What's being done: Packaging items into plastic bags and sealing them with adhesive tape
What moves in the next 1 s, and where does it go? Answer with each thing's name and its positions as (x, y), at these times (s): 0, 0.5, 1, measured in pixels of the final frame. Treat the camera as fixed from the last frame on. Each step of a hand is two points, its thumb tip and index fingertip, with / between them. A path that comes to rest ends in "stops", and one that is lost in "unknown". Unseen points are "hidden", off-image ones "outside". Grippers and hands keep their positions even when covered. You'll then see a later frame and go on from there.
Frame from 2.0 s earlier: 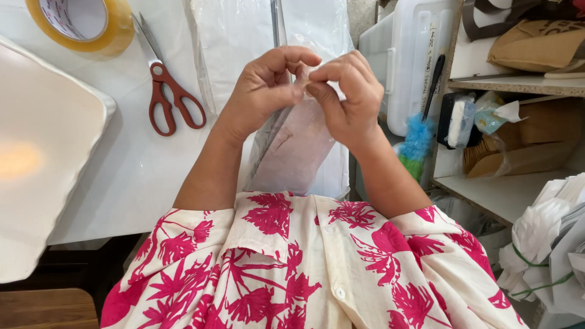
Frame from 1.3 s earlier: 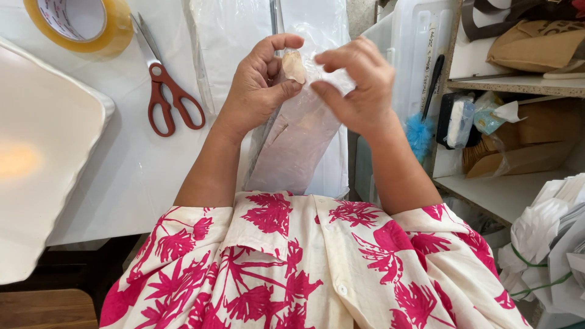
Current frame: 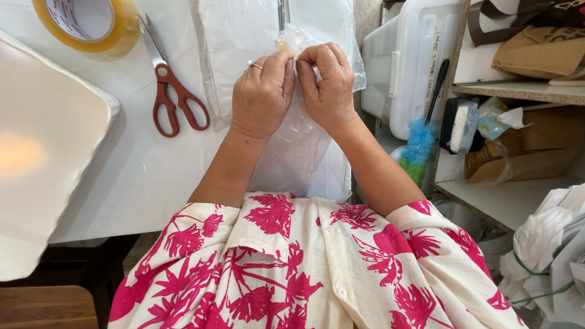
clear plastic bag of white pouches: (297, 133) (295, 130) (300, 114)
left hand: (288, 61)/(287, 52) (269, 55)/(274, 58) (308, 96)/(270, 52)
right hand: (308, 59)/(305, 67) (297, 54)/(299, 62) (332, 90)/(353, 61)

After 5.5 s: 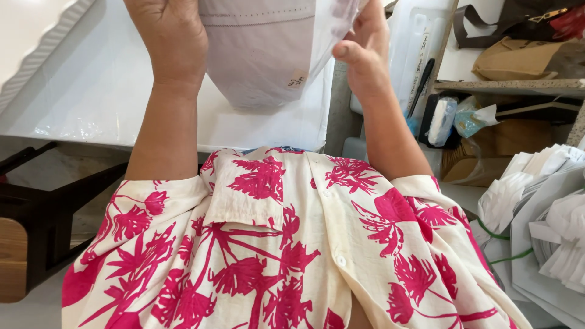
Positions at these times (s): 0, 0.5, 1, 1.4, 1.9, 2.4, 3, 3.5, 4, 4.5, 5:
clear plastic bag of white pouches: (267, 50) (271, 60) (293, 61) (290, 64) (268, 56) (275, 49) (299, 70) (256, 58) (269, 77) (272, 81) (266, 77)
left hand: outside (216, 67)/(262, 21) (199, 65)/(247, 45) (185, 55)/(216, 70) (149, 53)/(182, 24) (146, 24)/(234, 63) (229, 73)/(222, 75) (171, 46)/(161, 43) (182, 96)/(180, 69) (183, 48)/(178, 51) (199, 28)/(167, 2)
right hand: (337, 43)/outside (377, 4)/outside (377, 10)/outside (356, 32)/(337, 8) (390, 34)/(387, 4) (377, 74)/(369, 34) (359, 37)/(362, 14) (359, 36)/(363, 45) (349, 17)/(356, 25) (366, 33)/(376, 39) (312, 18)/(314, 10)

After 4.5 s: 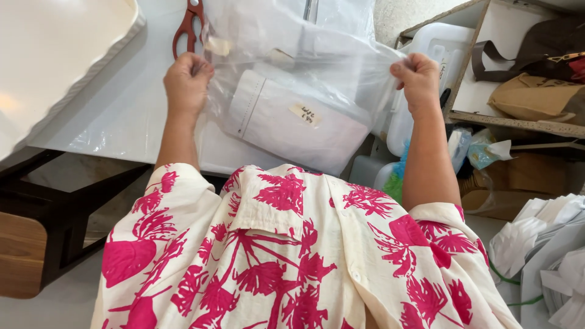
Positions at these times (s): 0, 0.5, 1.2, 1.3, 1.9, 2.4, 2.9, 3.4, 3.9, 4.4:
clear plastic bag of white pouches: (294, 105) (291, 105) (293, 104) (290, 100) (290, 105) (287, 101) (275, 96) (277, 96) (277, 98) (264, 104)
short piece of clear tape: hidden hidden (260, 52) (272, 62) (470, 125) hidden hidden hidden hidden hidden
left hand: (214, 70)/(209, 73) (232, 55)/(204, 30) (262, 36)/(262, 49) (253, 29)/(255, 38) (232, 23)/(224, 32) (207, 51)/(199, 43) (193, 48)/(188, 41) (185, 38)/(178, 49) (190, 66)/(178, 50) (189, 58)/(185, 49)
right hand: (390, 65)/(399, 71) (341, 53)/(344, 47) (271, 45)/(269, 54) (283, 56)/(281, 65) (496, 121)/(497, 121) (367, 99)/(411, 66) (299, 121)/(300, 105) (300, 120)/(305, 103) (300, 120)/(304, 104) (273, 84)/(275, 80)

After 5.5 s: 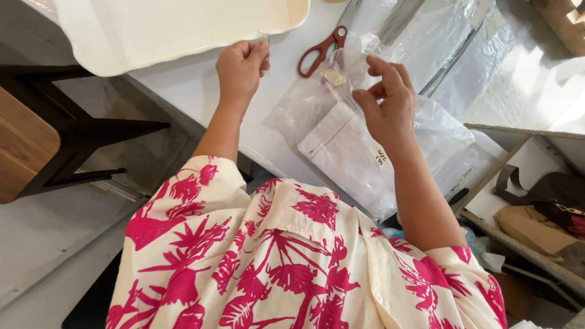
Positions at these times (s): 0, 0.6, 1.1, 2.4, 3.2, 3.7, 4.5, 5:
clear plastic bag of white pouches: (361, 137) (361, 137) (368, 133) (376, 133) (380, 147) (394, 144) (387, 142) (388, 139)
left hand: (265, 43)/(268, 60) (270, 24)/(275, 50) (274, 46)/(283, 65) (311, 95)/(311, 90) (319, 78)/(318, 86) (339, 87)/(339, 93) (338, 93)/(334, 97) (337, 89)/(332, 93)
right hand: (358, 90)/(371, 59) (360, 109)/(366, 86) (334, 149)/(346, 123) (354, 93)/(392, 56) (409, 101)/(414, 107) (393, 85)/(407, 69) (351, 71)/(359, 72) (350, 74)/(366, 76)

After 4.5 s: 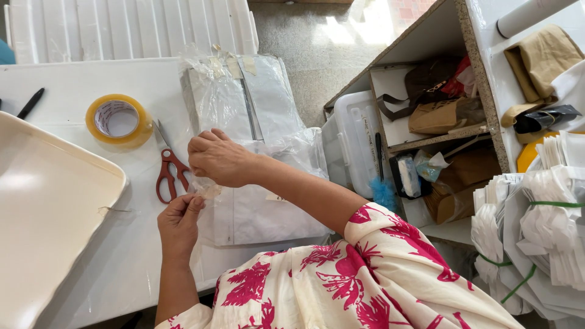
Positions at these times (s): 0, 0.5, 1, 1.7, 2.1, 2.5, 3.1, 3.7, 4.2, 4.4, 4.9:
clear plastic bag of white pouches: (261, 192) (254, 192) (256, 189) (258, 188) (258, 188) (259, 189) (260, 186) (261, 188) (260, 187) (260, 189) (249, 202)
left hand: (199, 196)/(201, 199) (195, 195)/(196, 198) (191, 195)/(196, 196) (194, 194)/(201, 190) (195, 194)/(203, 191) (193, 197)/(200, 194) (185, 192)/(192, 200) (194, 195)/(198, 194) (192, 191)/(196, 194) (193, 183)/(197, 187) (191, 181)/(193, 181)
right hand: (191, 176)/(199, 170) (185, 185)/(201, 172) (188, 198)/(195, 194) (196, 195)/(201, 188) (196, 198)/(200, 188) (204, 181)/(208, 179) (201, 196)/(197, 186) (197, 193)/(204, 186) (201, 189)/(203, 190) (201, 182)/(206, 182) (196, 174)/(193, 174)

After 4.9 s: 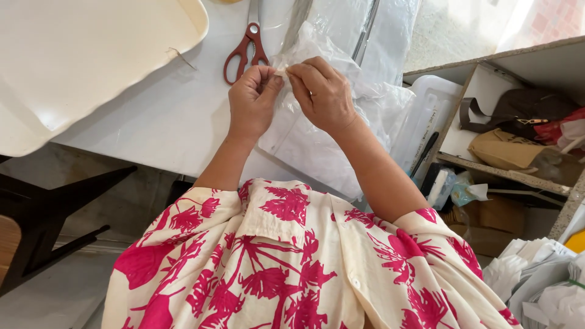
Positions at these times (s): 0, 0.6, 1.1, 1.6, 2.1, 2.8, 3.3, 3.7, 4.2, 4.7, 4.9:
left hand: (279, 77)/(279, 78) (286, 82)/(283, 87) (284, 80)/(286, 83) (288, 83)/(290, 83) (284, 81)/(288, 85) (287, 88)/(292, 91) (284, 85)/(289, 87) (274, 75)/(276, 88) (275, 78)/(272, 87) (297, 106)/(293, 92) (297, 108)/(290, 99)
right hand: (294, 72)/(291, 70) (295, 74)/(294, 80) (289, 75)/(292, 81) (296, 75)/(295, 79) (293, 80)/(295, 81) (301, 84)/(303, 91) (314, 75)/(312, 80) (306, 94)/(304, 91) (301, 83)/(297, 81) (305, 84)/(300, 88) (307, 84)/(303, 86)

